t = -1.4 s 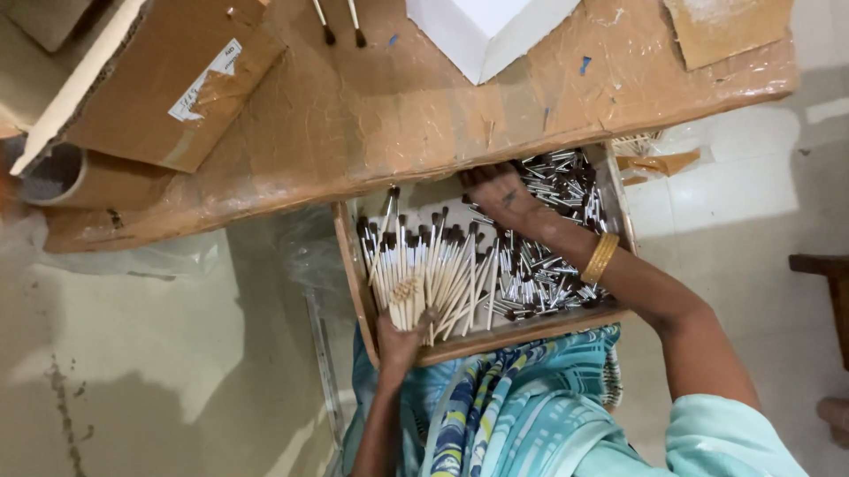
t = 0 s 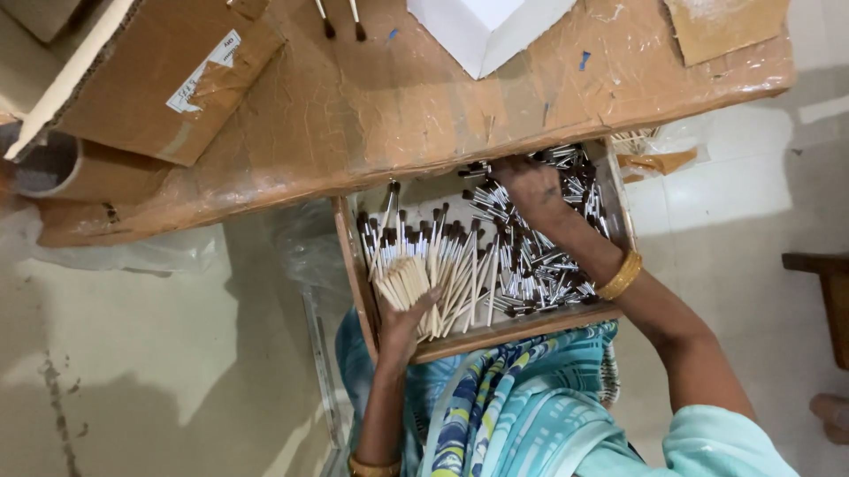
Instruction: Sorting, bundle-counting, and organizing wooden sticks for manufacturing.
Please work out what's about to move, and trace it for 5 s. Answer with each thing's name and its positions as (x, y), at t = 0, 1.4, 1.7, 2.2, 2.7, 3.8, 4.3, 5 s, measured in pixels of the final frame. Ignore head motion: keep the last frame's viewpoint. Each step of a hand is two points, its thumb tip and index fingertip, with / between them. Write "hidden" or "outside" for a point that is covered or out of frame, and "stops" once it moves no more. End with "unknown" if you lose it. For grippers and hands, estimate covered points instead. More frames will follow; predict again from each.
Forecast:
bundle of wooden sticks: (405, 286) (408, 279) (420, 280) (415, 293) (415, 276) (412, 289) (429, 273) (444, 273)
brush head with metal ferrule: hidden (468, 201) (477, 223) hidden hidden hidden hidden hidden
left hand: (436, 293)/(427, 278) (436, 281)/(431, 266) (449, 280)/(445, 267) (440, 302)/(430, 286) (441, 277)/(440, 264) (439, 300)/(428, 289) (455, 278)/(456, 265) (469, 275)/(470, 265)
right hand: (506, 177)/(494, 160) (472, 193)/(467, 191) (473, 227)/(468, 230) (480, 199)/(470, 189) (476, 203)/(470, 207) (493, 198)/(491, 192) (525, 170)/(529, 164) (505, 211)/(500, 218)

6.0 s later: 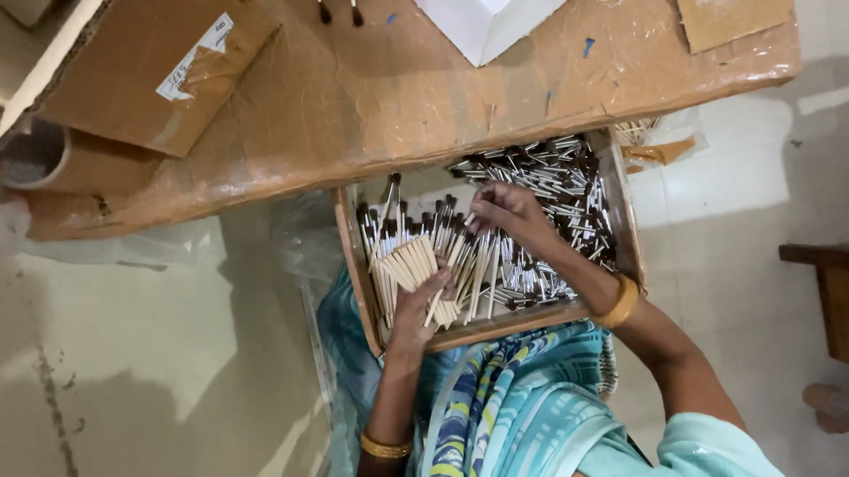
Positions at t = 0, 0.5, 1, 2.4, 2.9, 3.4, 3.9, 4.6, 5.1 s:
bundle of wooden sticks: (417, 272) (444, 277) (414, 293) (404, 283) (421, 271) (407, 291) (415, 271) (406, 287) (411, 272)
left hand: (445, 278)/(441, 261) (464, 279)/(455, 263) (439, 294)/(429, 282) (431, 285)/(426, 269) (456, 273)/(448, 258) (433, 291)/(422, 276) (441, 268)/(443, 256) (429, 289)/(415, 270) (440, 273)/(440, 261)
right hand: (476, 205)/(473, 209) (476, 224)/(475, 228) (485, 190)/(486, 193) (472, 184)/(465, 181) (469, 230)/(468, 233) (470, 189)/(464, 175) (471, 214)/(467, 217) (461, 174)/(459, 169) (470, 210)/(469, 216)

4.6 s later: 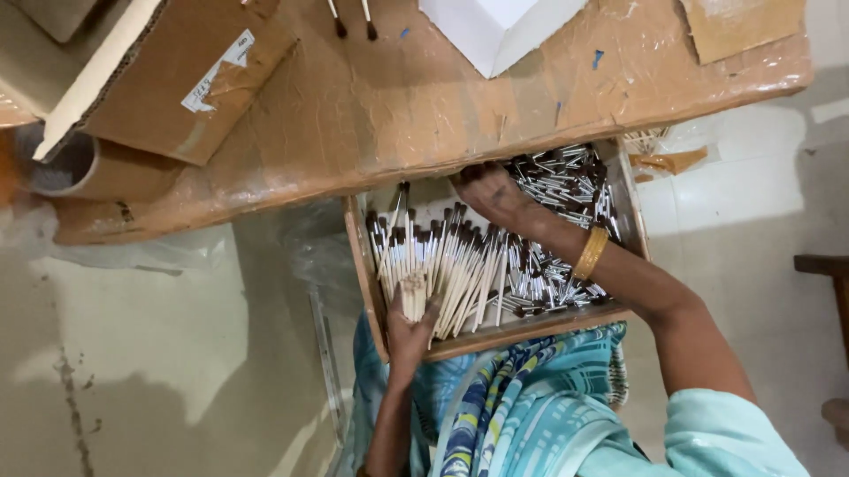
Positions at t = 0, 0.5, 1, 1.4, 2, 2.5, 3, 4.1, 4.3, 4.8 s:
bundle of wooden sticks: (414, 297) (420, 282) (436, 301) (419, 292) (433, 281) (427, 299) (424, 283) (412, 285) (420, 282) (438, 302)
left hand: (437, 300)/(424, 280) (450, 284)/(450, 272) (450, 303)/(439, 287) (444, 296)/(440, 284) (464, 282)/(460, 270) (446, 305)/(439, 294) (449, 281)/(452, 269) (438, 284)/(438, 269) (445, 282)/(450, 269) (444, 311)/(438, 288)
right hand: (470, 186)/(469, 182) (482, 222)/(480, 228) (470, 221)/(477, 230) (490, 186)/(494, 179) (485, 236)/(480, 239) (496, 209)/(499, 206) (486, 221)/(482, 225) (480, 213)/(475, 211) (480, 224)/(476, 226) (475, 230)/(477, 238)

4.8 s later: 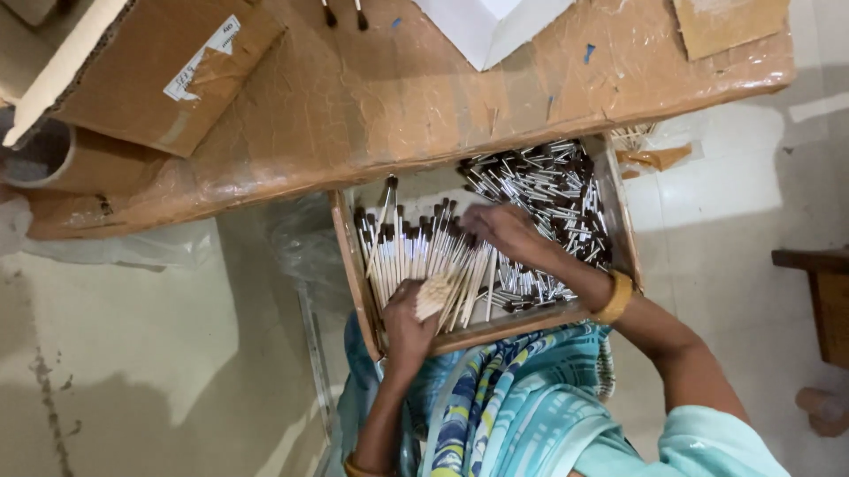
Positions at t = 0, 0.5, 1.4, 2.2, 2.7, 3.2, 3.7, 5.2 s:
bundle of wooden sticks: (431, 297) (391, 282) (440, 280) (414, 278) (446, 290) (409, 289) (413, 275) (427, 297)
left hand: (437, 306)/(431, 283) (421, 283)/(423, 275) (447, 283)/(433, 262) (437, 277)/(442, 264) (447, 295)/(444, 274) (430, 288)/(433, 283) (442, 278)/(442, 262) (428, 298)/(421, 282)
right hand: (467, 225)/(470, 233) (484, 185)/(485, 173) (476, 215)/(471, 219) (479, 213)/(474, 219) (466, 224)/(465, 230) (476, 207)/(474, 202) (461, 231)/(459, 233) (456, 232)/(454, 231)

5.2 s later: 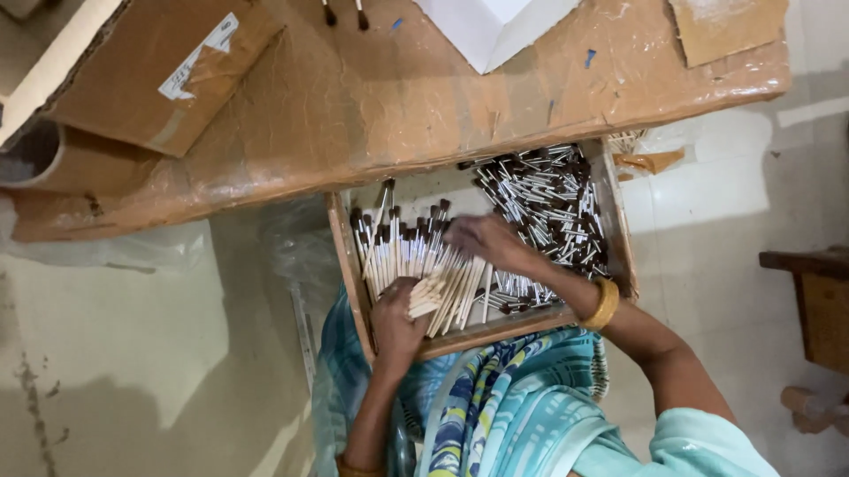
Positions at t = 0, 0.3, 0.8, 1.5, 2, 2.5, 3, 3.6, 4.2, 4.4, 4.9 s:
bundle of wooden sticks: (426, 297) (396, 300) (416, 273) (426, 289) (400, 279) (417, 276) (400, 301) (420, 280) (419, 302) (406, 295) (412, 279)
left hand: (427, 297)/(420, 281) (416, 306)/(413, 298) (437, 272)/(440, 259) (430, 295)/(427, 278) (427, 280)/(427, 262) (450, 276)/(448, 261) (417, 303)/(415, 295) (443, 277)/(448, 265) (430, 306)/(426, 286) (420, 301)/(421, 292) (435, 281)/(440, 267)
right hand: (456, 232)/(453, 231) (473, 180)/(474, 180) (478, 204)/(471, 200) (470, 213)/(469, 215) (476, 198)/(470, 188) (466, 232)/(466, 227) (478, 186)/(477, 184) (480, 219)/(476, 224) (481, 218)/(483, 224) (494, 200)/(488, 199) (477, 206)/(472, 210)

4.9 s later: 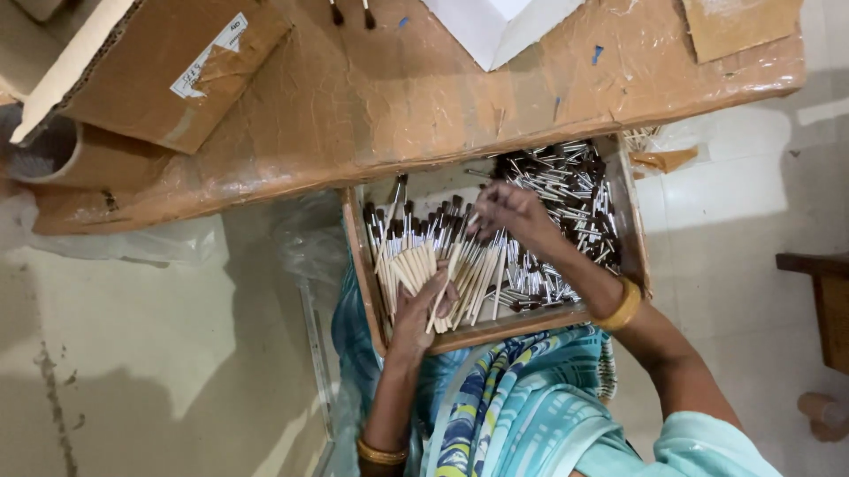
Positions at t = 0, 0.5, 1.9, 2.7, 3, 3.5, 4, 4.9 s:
bundle of wooden sticks: (418, 276) (448, 283) (419, 302) (424, 286) (430, 282) (403, 295) (418, 278) (410, 285)
left hand: (440, 278)/(446, 263) (453, 289)/(451, 269) (426, 305)/(425, 288) (446, 287)/(453, 272) (457, 282)/(461, 275) (422, 297)/(425, 288) (445, 279)/(448, 270) (431, 285)/(436, 265)
right hand: (482, 203)/(478, 207) (470, 230)/(471, 237) (492, 225)/(500, 221) (479, 231)/(475, 234) (473, 242)/(470, 248) (483, 207)/(475, 195) (469, 236)/(467, 235) (471, 197)/(468, 195)

